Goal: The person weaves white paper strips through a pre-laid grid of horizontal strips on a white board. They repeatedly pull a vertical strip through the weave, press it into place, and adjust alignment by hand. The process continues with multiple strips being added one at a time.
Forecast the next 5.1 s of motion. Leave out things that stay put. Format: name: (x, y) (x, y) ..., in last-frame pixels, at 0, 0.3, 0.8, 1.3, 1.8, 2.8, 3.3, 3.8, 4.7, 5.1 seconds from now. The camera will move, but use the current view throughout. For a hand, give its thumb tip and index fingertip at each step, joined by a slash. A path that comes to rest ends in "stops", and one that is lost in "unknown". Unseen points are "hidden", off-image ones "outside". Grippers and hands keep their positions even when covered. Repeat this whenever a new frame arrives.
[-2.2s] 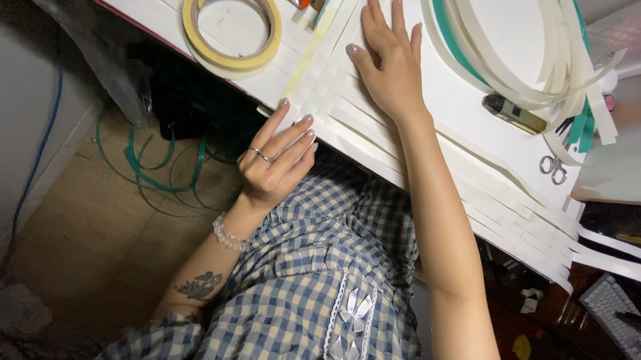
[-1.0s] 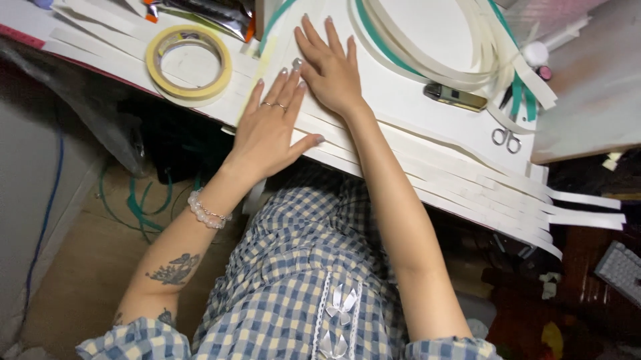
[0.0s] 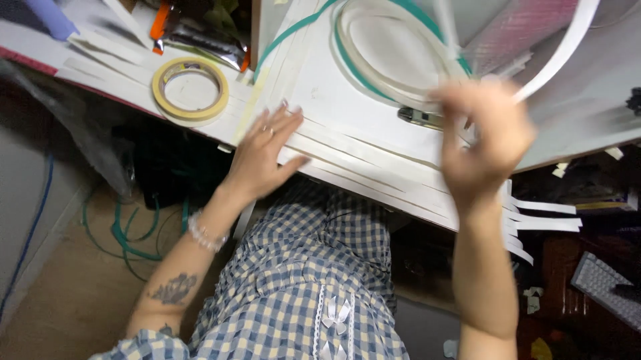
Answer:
white paper strip: (541, 78) (287, 250) (245, 300) (273, 254) (299, 212) (298, 226) (303, 221) (316, 211) (329, 200) (328, 198)
left hand: (311, 157)/(305, 117) (150, 208)/(206, 213) unknown
right hand: (456, 89)/(435, 95) (335, 252)/(326, 245) (336, 275)/(330, 267) (331, 248)/(324, 235) (371, 195)/(367, 187) (354, 186)/(360, 170) (353, 183)/(358, 169) (365, 183)/(363, 179) (357, 183)/(361, 178) (350, 190)/(363, 179)

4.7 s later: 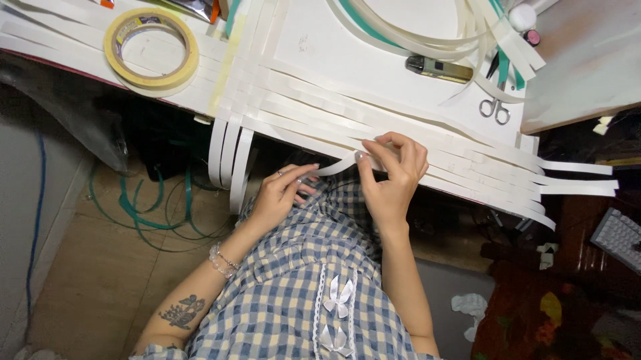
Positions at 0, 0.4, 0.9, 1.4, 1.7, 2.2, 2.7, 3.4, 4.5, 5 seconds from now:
white paper strip: (329, 170) (328, 168) (329, 171) (307, 177) (306, 172) (365, 148) (292, 161) (322, 135) (326, 141) (333, 141)
left hand: (297, 180)/(316, 167) (299, 174)/(316, 163) (304, 184)/(322, 168) (302, 192)/(307, 164) (290, 180)/(292, 161) (374, 147)/(383, 129) (283, 83)/(278, 58) (323, 131)/(332, 119) (325, 141)/(334, 136) (324, 141)/(332, 142)
right hand: (359, 151)/(363, 145) (351, 158)/(366, 146) (354, 147)/(364, 137) (380, 107)/(384, 98) (429, 98)/(440, 99) (387, 148)/(402, 152) (359, 149)/(357, 146) (364, 148)/(378, 143) (363, 127)/(365, 142) (370, 122)/(368, 139)

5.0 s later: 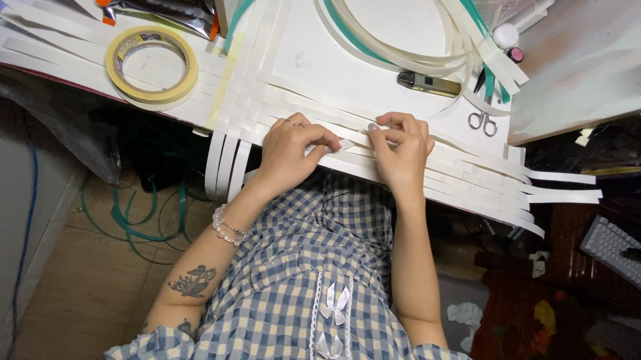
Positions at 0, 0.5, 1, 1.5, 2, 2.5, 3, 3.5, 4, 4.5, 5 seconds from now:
white paper strip: (335, 148) (343, 146) (346, 127) (320, 160) (341, 128) (353, 131) (351, 126) (353, 98) (331, 123) (283, 151) (270, 154)
left hand: (327, 147)/(335, 148) (324, 147)/(333, 151) (332, 128)/(338, 120) (342, 122)/(347, 113) (344, 123)/(350, 116) (349, 126)/(354, 126) (345, 124)/(343, 116) (347, 126)/(357, 110) (352, 175)/(338, 142) (279, 202)/(287, 210) (267, 182)/(281, 193)
right hand: (370, 130)/(369, 146) (366, 135)/(366, 141) (373, 104)/(375, 106) (378, 131)/(379, 125) (388, 136)/(393, 130) (394, 109)/(388, 113) (374, 122)/(364, 115) (370, 83)/(365, 87) (347, 110)/(334, 91) (295, 45)/(284, 16) (283, 82)/(286, 54)

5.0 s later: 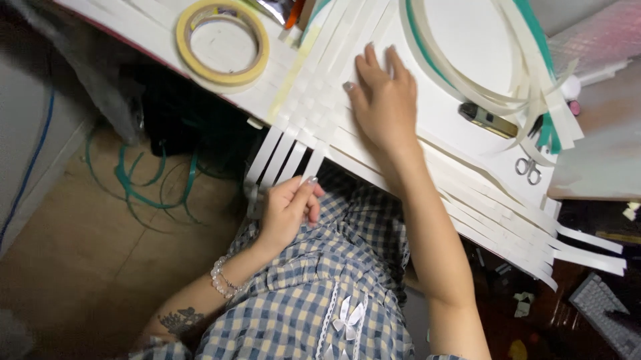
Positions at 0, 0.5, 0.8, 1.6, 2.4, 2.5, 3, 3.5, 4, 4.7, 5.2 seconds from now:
white paper strip: (319, 155) (316, 143) (317, 145) (314, 151) (309, 154) (311, 153) (308, 146) (315, 161) (329, 139) (328, 142) (313, 151)
left hand: (311, 183)/(322, 198) (291, 195)/(304, 206) (296, 193)/(305, 202) (299, 178)/(312, 182) (300, 167)/(314, 174) (299, 166)/(313, 173) (294, 161)/(309, 168) (306, 196)/(313, 203) (318, 195)/(308, 210) (287, 187)/(287, 186) (299, 161)/(291, 151)
right hand: (349, 84)/(359, 54) (361, 53)/(368, 22) (366, 35)/(369, 14) (379, 10)/outside (342, 73)/(352, 43) (343, 81)/(357, 50) (337, 73)/(350, 40) (418, 329)/(387, 330) unknown

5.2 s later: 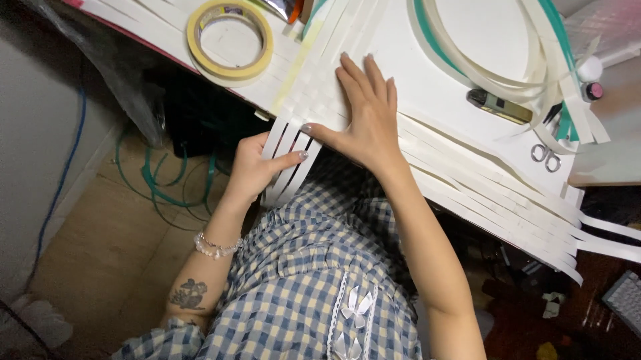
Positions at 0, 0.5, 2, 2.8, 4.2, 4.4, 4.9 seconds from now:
white paper strip: (304, 135) (304, 129) (304, 129) (297, 119) (300, 122) stops
white paper strip: (317, 145) (316, 139) (314, 141) (312, 133) stops
left hand: (304, 155)/(296, 146) (298, 141)/(295, 137) (302, 140)/(285, 122) (297, 131)/(276, 114) (300, 126)/(302, 128) (296, 127)/(298, 131) (308, 138)/(293, 124)
right hand: (304, 128)/(338, 66) (296, 118)/(335, 56) (297, 120)/(332, 51) (301, 111)/(337, 57) (318, 82)/(314, 54) (323, 92)/(329, 50) (321, 98)/(340, 48)

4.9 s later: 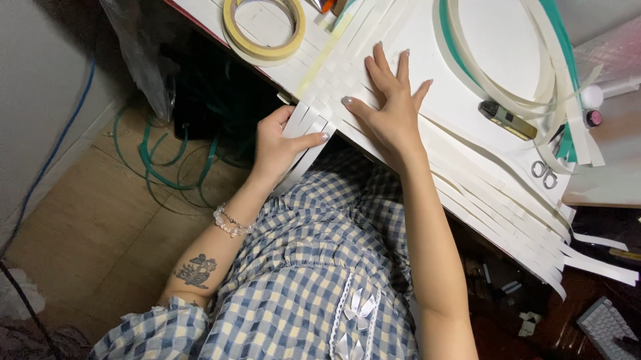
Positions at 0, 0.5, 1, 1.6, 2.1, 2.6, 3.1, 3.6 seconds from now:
white paper strip: (319, 122) (326, 121) (327, 117) (320, 117) (303, 176) stops
white paper strip: (330, 130) (333, 128) (335, 125) (328, 124) (311, 174) stops
white paper strip: hidden hidden hidden hidden hidden hidden (476, 75) (486, 59)
left hand: (327, 136)/(313, 120) (323, 153)/(317, 135) (296, 182)/(303, 183) (233, 204)/(232, 199) (218, 129)/(218, 122) (380, 142)/(379, 78) (382, 146)/(379, 83) (382, 147)/(379, 83)
right hand: (345, 99)/(369, 54) (345, 93)/(370, 49) (348, 92)/(377, 46) (349, 92)/(377, 48) (350, 95)/(379, 51) (362, 94)/(377, 51) (471, 76)/(477, 70) (493, 61)/(493, 58)

